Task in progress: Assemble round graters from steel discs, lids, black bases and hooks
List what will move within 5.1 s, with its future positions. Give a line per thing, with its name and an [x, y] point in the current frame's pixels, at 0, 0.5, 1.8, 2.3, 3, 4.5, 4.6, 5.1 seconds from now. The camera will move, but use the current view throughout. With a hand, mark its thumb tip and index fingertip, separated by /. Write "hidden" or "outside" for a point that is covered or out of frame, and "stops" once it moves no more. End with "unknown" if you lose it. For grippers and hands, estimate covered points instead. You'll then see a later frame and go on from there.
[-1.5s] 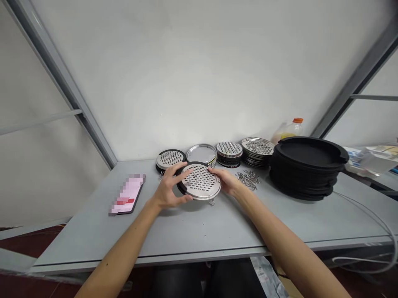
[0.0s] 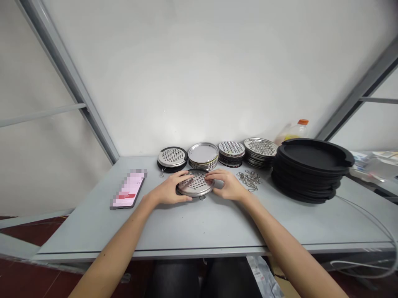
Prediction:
right hand: [214, 188]/[204, 181] [214, 191]/[204, 185] [205, 188]/[202, 172] [205, 201]/[202, 172] [207, 200]/[204, 169] [207, 195]/[204, 168] [206, 193]/[204, 168] unknown

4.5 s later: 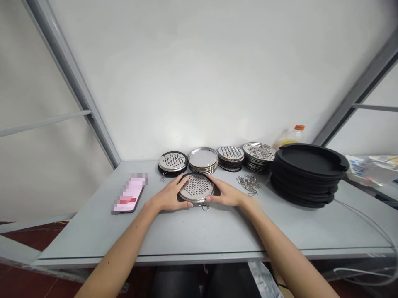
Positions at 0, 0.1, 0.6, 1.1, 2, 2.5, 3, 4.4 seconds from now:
round steel grater with black base and hook: [198, 188] [198, 188] [197, 187] [198, 187] [198, 182] [197, 178] [197, 181] [199, 184]

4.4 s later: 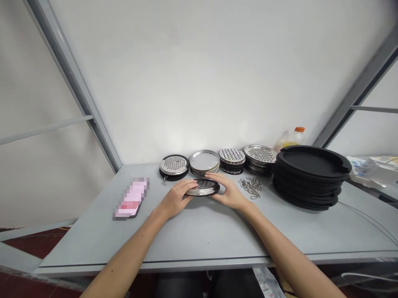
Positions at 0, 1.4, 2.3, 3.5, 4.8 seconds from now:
round steel grater with black base and hook: [201, 188] [199, 181] [201, 182] [173, 150] [176, 160]
left hand: [193, 195]/[199, 186] [190, 188]/[196, 179] [195, 194]/[194, 174] [166, 161]/[171, 151] [180, 170]/[180, 161]
right hand: [210, 194]/[205, 177] [212, 188]/[200, 179] [216, 185]/[206, 179] [210, 178]/[207, 175] [206, 185]/[202, 185]

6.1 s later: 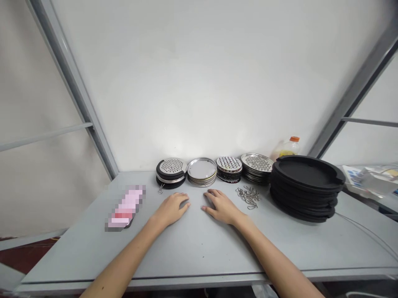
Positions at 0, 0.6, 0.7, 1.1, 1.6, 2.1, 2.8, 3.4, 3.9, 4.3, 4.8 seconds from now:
shallow silver metal lid: [202, 168] [202, 168] [202, 168] [202, 167] [211, 182] [197, 190] [202, 203] [202, 203] [203, 204] [202, 204] [196, 204]
perforated steel grater disc: [229, 163] [229, 163] [229, 163] [229, 163] [229, 163] [229, 163] [229, 163] [231, 159] [235, 147] [206, 181] [198, 194]
left hand: [190, 203]/[192, 199] [189, 202]/[192, 199] [188, 202]/[192, 199] [189, 203]/[192, 199] [188, 197]/[186, 179] [186, 198]/[191, 194] [193, 213]/[196, 208] [194, 212]/[197, 206] [194, 210]/[197, 201] [187, 203]/[188, 194] [181, 199]/[186, 191]
right hand: [203, 207]/[203, 195] [208, 178]/[203, 171] [207, 177]/[203, 172] [206, 174]/[205, 175] [226, 163]/[218, 166] [220, 171]/[216, 176] [226, 178]/[227, 170] [226, 178]/[232, 164] [238, 170]/[239, 155] [224, 180]/[218, 181] [215, 191]/[211, 188]

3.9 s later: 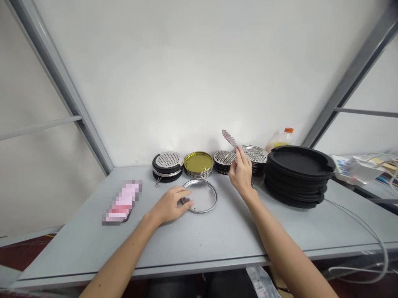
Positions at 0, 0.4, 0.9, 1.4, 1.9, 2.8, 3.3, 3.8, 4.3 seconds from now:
shallow silver metal lid: [200, 196] [199, 197] [193, 197] [193, 199] [194, 199] stops
perforated steel grater disc: [231, 139] [203, 173] [195, 187] [197, 191] [194, 191] [193, 197] [192, 198] [193, 199] [195, 202]
left hand: [191, 202]/[194, 194] [185, 196]/[185, 187] [178, 193]/[183, 185] [178, 192]/[184, 193] [181, 192]/[185, 186] [189, 220]/[186, 181] [189, 221]/[187, 182] [189, 221]/[189, 185] [190, 225]/[191, 188]
right hand: [234, 162]/[235, 147] [221, 172]/[215, 173] [212, 183]/[208, 181] [210, 187]/[205, 178] [205, 182]/[202, 178] [204, 187]/[200, 186] [205, 191]/[197, 185] stops

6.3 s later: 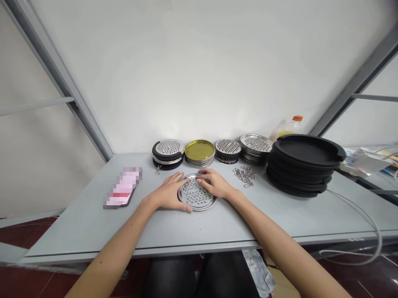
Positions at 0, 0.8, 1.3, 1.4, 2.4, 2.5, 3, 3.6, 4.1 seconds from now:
left hand: [189, 213]/[189, 178] [190, 211]/[190, 178] [191, 210]/[189, 177] [191, 211]/[189, 176] [192, 210]/[189, 177] [193, 208]/[188, 177] [188, 183]/[186, 181] [185, 183]/[185, 189] [184, 184]/[190, 175]
right hand: [198, 181]/[195, 180] [199, 180]/[195, 179] [197, 183]/[194, 176] [197, 184]/[193, 177] [199, 180]/[195, 175] [201, 176]/[197, 172] [209, 176]/[203, 170] [204, 177]/[198, 171] [207, 173]/[204, 171]

